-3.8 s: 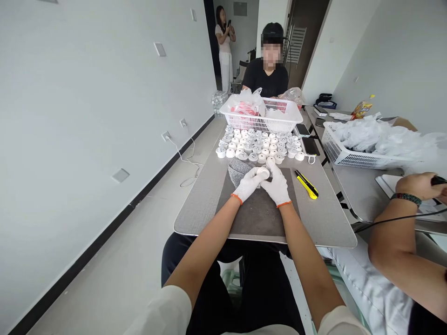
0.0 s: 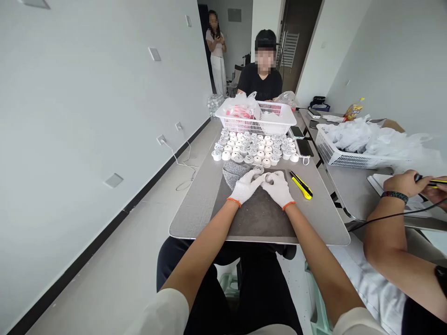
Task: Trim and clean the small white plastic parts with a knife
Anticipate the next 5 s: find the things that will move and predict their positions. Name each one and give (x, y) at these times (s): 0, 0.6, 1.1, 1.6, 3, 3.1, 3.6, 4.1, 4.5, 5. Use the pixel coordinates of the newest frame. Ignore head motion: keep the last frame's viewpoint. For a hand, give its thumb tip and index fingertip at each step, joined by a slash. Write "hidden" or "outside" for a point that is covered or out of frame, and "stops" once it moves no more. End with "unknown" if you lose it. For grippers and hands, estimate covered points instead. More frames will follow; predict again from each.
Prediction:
small round white plastic part: (266, 177) (265, 179) (269, 178) (266, 177) (264, 180) (265, 179) (265, 178) (265, 179) (262, 186) (264, 177)
left hand: (262, 177)/(262, 173) (259, 179)/(263, 175) (259, 175)/(260, 179) (265, 180)/(266, 181) (265, 178)/(263, 184) (264, 180)/(264, 182) (262, 180)/(264, 180) (263, 179)/(264, 181) (263, 176)/(264, 181) (263, 174)/(266, 174)
right hand: (436, 175)/(372, 165) (382, 175)/(359, 161) (350, 186)/(338, 165) (390, 164)/(350, 162) (387, 179)/(358, 159) (387, 178)/(355, 162) (373, 164)/(344, 156) (364, 162)/(334, 158) (386, 170)/(368, 166) (378, 162)/(349, 166)

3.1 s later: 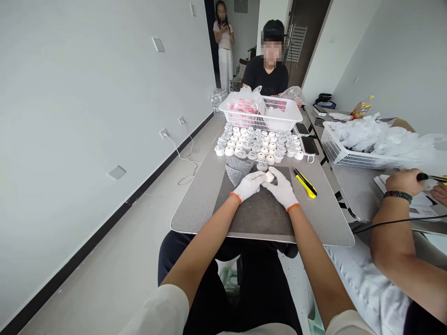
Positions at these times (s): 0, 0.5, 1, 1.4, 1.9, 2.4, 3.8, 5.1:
right hand: (400, 180)/(364, 162) (385, 164)/(353, 155) (376, 162)/(343, 157) (398, 171)/(378, 166) (392, 162)/(359, 166) (440, 171)/outside (415, 164)/(369, 156) (446, 170)/(432, 190)

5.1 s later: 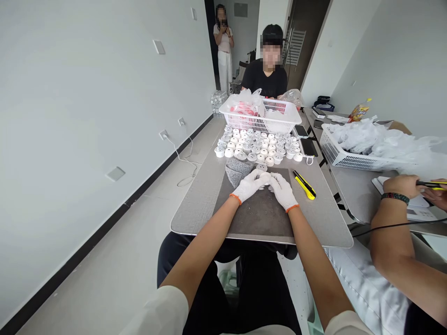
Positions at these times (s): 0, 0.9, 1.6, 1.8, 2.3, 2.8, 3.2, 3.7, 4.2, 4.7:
left hand: (269, 176)/(268, 177) (270, 182)/(265, 181) (267, 183)/(269, 182) (270, 182)/(273, 175) (267, 179)/(266, 170) (266, 184)/(269, 171) (264, 184)/(268, 172) (266, 183)/(268, 181) (263, 183)/(268, 182) (265, 174)/(268, 170)
right hand: (441, 172)/(428, 191) (272, 178)/(268, 175) (436, 171)/(417, 182) (436, 180)/(426, 177) (439, 182)/(439, 171) (443, 183)/(446, 178) (439, 178)/(423, 183) (441, 174)/(407, 173) (268, 178)/(263, 173) (271, 180)/(267, 175)

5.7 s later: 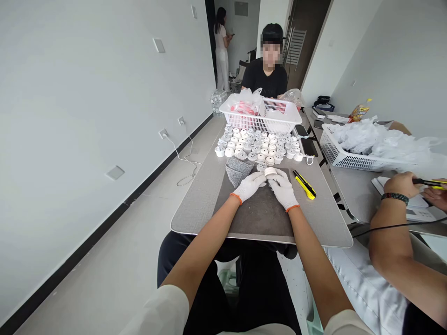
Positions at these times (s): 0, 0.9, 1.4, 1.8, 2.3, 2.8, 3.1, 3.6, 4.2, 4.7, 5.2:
small round white plastic part: (270, 172) (269, 172) (270, 173) (269, 175) (268, 178) (267, 177) (265, 175) (267, 178) stops
right hand: (385, 169)/(367, 165) (380, 169)/(357, 164) (289, 176)/(284, 175) (272, 176)/(268, 175) (271, 176)/(268, 181) (266, 179)/(270, 187) (268, 181)/(267, 182) (263, 181)/(268, 182) (279, 174)/(278, 182) (273, 175)/(272, 184) (273, 176)/(272, 185)

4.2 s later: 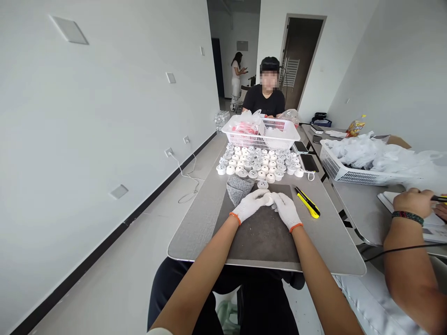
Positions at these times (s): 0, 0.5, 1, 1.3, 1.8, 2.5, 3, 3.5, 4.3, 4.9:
right hand: (280, 193)/(280, 201) (274, 193)/(274, 203) (274, 194)/(273, 204) (273, 194)/(273, 204) (271, 196)/(271, 198) (271, 196)/(269, 190) (273, 196)/(271, 188) (272, 195)/(269, 192) (269, 200)/(268, 189) (268, 200)/(271, 188)

